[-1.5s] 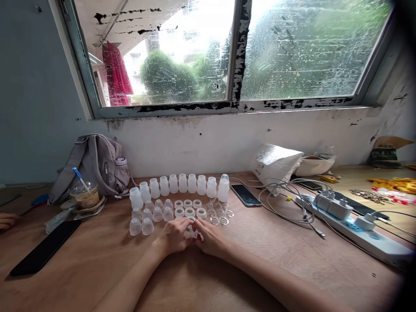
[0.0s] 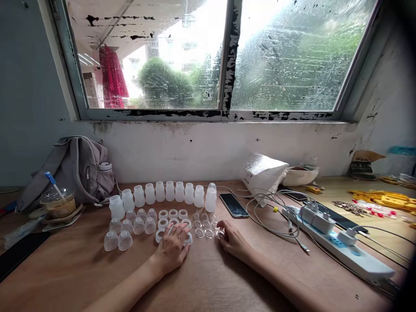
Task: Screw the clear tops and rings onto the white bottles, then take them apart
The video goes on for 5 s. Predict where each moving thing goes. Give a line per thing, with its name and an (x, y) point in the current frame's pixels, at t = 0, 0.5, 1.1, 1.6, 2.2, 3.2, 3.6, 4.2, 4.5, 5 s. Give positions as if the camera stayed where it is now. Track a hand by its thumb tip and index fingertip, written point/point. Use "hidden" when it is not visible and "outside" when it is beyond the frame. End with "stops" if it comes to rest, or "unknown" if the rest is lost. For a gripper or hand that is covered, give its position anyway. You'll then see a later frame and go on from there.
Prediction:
white bottle: (211, 200) (211, 200) (211, 200) (212, 196) (197, 243) (201, 254) (207, 237) (203, 244) (203, 242) (199, 247)
clear dome cap: (212, 188) (212, 188) (212, 188) (212, 186) (171, 234) (174, 251) (143, 230) (140, 234) (139, 236) (138, 239)
white screw ring: (211, 192) (211, 192) (211, 192) (212, 190) (178, 237) (180, 252) (189, 229) (185, 235) (185, 231) (183, 236)
left hand: (188, 244)/(193, 232) (192, 238)/(189, 226) (192, 237)/(189, 223) (183, 244)/(184, 231) (177, 245)/(173, 227) (180, 264)/(185, 243) (147, 237)/(148, 223) (150, 234)/(150, 222) (143, 234)/(146, 221) (177, 243)/(187, 227)
right hand: (223, 236)/(217, 230) (221, 233)/(216, 227) (219, 219)/(219, 211) (209, 202)/(213, 198) (195, 255)/(192, 245) (202, 260)/(202, 258) (206, 236)/(202, 239) (200, 243)/(197, 244) (199, 238)/(197, 239) (197, 240)/(195, 247)

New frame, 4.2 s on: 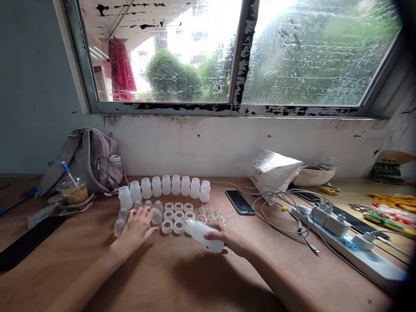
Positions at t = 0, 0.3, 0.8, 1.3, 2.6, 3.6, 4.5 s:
white bottle: (209, 237) (208, 234) (204, 239) (206, 238) (200, 232) (219, 191) (213, 195)
white screw ring: (190, 226) (190, 223) (188, 227) (192, 226) (183, 232) (181, 250) (188, 237)
clear silicone nipple: (184, 223) (185, 218) hidden hidden (177, 231) (181, 241) (187, 231)
left hand: (156, 224)/(157, 213) (150, 223)/(152, 211) (182, 234)/(193, 219) (187, 222)/(192, 222) (175, 229)/(172, 236) (183, 236)/(174, 243) (182, 230)/(185, 234)
right hand: (205, 235)/(202, 236) (205, 230)/(202, 231) (203, 232)/(200, 238) (203, 238)/(200, 238) (205, 241)/(197, 222) (216, 195)/(219, 194) (192, 242)/(189, 228)

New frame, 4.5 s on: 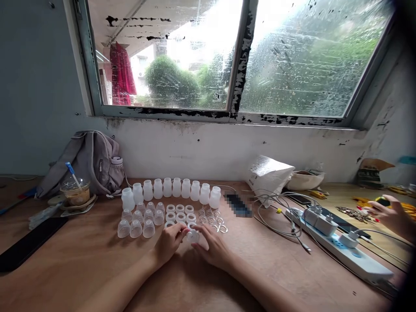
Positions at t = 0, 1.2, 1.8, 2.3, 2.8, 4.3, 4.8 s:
white screw ring: (192, 236) (194, 243) (197, 240) (197, 235) (179, 207) (175, 202) (175, 202)
clear silicone nipple: (191, 231) (192, 240) (186, 232) (165, 208) (163, 207) (198, 217) (225, 215)
left hand: (187, 229)/(189, 234) (187, 243)/(192, 241) (186, 238)/(189, 230) (167, 210)/(167, 204) (164, 209)/(166, 204) (180, 225)/(188, 217) (181, 228)/(189, 223)
right hand: (196, 240)/(193, 227) (194, 252)/(191, 237) (198, 247)/(197, 234) (195, 239)/(193, 233) (179, 198)/(181, 198) (197, 218)/(195, 213) (228, 214)/(227, 214)

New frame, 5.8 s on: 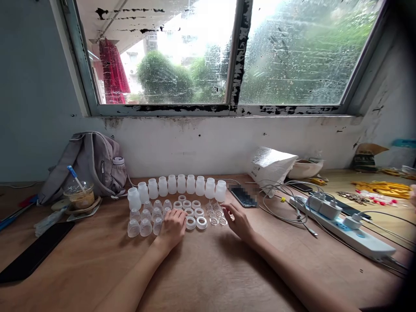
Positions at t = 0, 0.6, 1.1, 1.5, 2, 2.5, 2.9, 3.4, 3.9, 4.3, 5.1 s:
white screw ring: hidden hidden hidden (192, 232) (192, 238) (197, 230) (202, 226) (201, 232) (201, 233) (198, 227) (197, 227)
clear silicone nipple: (214, 219) (214, 220) (198, 234) (194, 242) (192, 238) (197, 228) (202, 224) (201, 231) (201, 232) (198, 225) (197, 225)
left hand: (185, 219)/(189, 217) (184, 222)/(182, 222) (189, 217)/(188, 217) (200, 237)/(194, 228) (200, 253)/(197, 233) (195, 222)/(196, 226) (195, 219)/(198, 219) (198, 238)/(199, 233) (199, 239)/(200, 234) (194, 223)/(196, 222) (196, 217)/(198, 224)
right hand: (225, 211)/(220, 207) (216, 218)/(214, 215) (199, 234)/(200, 234) (202, 225)/(201, 225) (205, 225)/(202, 224) (201, 235)/(199, 228) (203, 224)/(206, 226) (205, 232)/(206, 230) (207, 236)/(203, 232) (204, 223)/(199, 222) (200, 230)/(201, 234)

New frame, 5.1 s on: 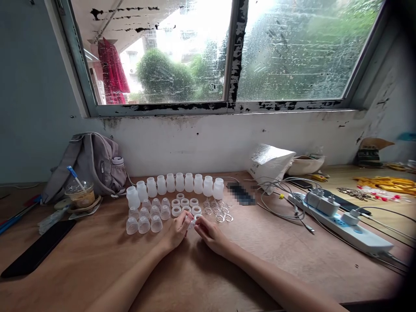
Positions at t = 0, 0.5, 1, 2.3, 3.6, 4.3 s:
white bottle: (133, 198) (133, 198) (133, 196) (183, 219) (185, 226) (188, 228)
white screw ring: (192, 224) (192, 223) (190, 222) (197, 218) (199, 223) (203, 226)
clear silicone nipple: (192, 222) (192, 223) (195, 222) (202, 218) (203, 223) hidden
left hand: (191, 214)/(194, 221) (188, 214)/(192, 223) (154, 189)/(151, 187) (185, 226)/(186, 211) (189, 234)/(190, 216) (191, 236)/(191, 217)
right hand: (196, 227)/(197, 231) (195, 228)/(197, 236) (200, 225)/(201, 230) (205, 217)/(201, 217) (202, 223)/(207, 228) (200, 237)/(196, 218)

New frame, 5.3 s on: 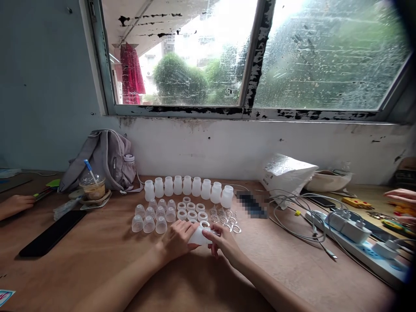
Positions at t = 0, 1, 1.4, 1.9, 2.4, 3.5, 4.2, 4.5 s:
white bottle: (197, 236) (198, 225) (198, 228) (218, 218) (226, 214) (222, 225) (222, 229) (210, 226)
clear dome cap: (161, 225) (161, 225) (161, 225) (162, 221) (191, 217) (196, 227) (195, 229) (186, 211)
white screw ring: hidden hidden (191, 209) (201, 214) (210, 211) (203, 227) (202, 229) (193, 215)
clear silicone nipple: hidden hidden (188, 202) (194, 214) (204, 211) (197, 227) (196, 229) (186, 212)
left hand: (201, 247)/(200, 226) (201, 233)/(199, 219) (196, 226)/(195, 222) (171, 222)/(173, 214) (192, 223)/(195, 211) (200, 235)/(199, 220) (199, 238)/(199, 223) (196, 222)/(190, 205)
right hand: (203, 229)/(207, 235) (207, 228)/(205, 216) (202, 238)/(203, 227) (223, 213)/(220, 210) (234, 208)/(230, 207) (225, 219)/(224, 217) (225, 221)/(224, 220) (216, 221)/(213, 219)

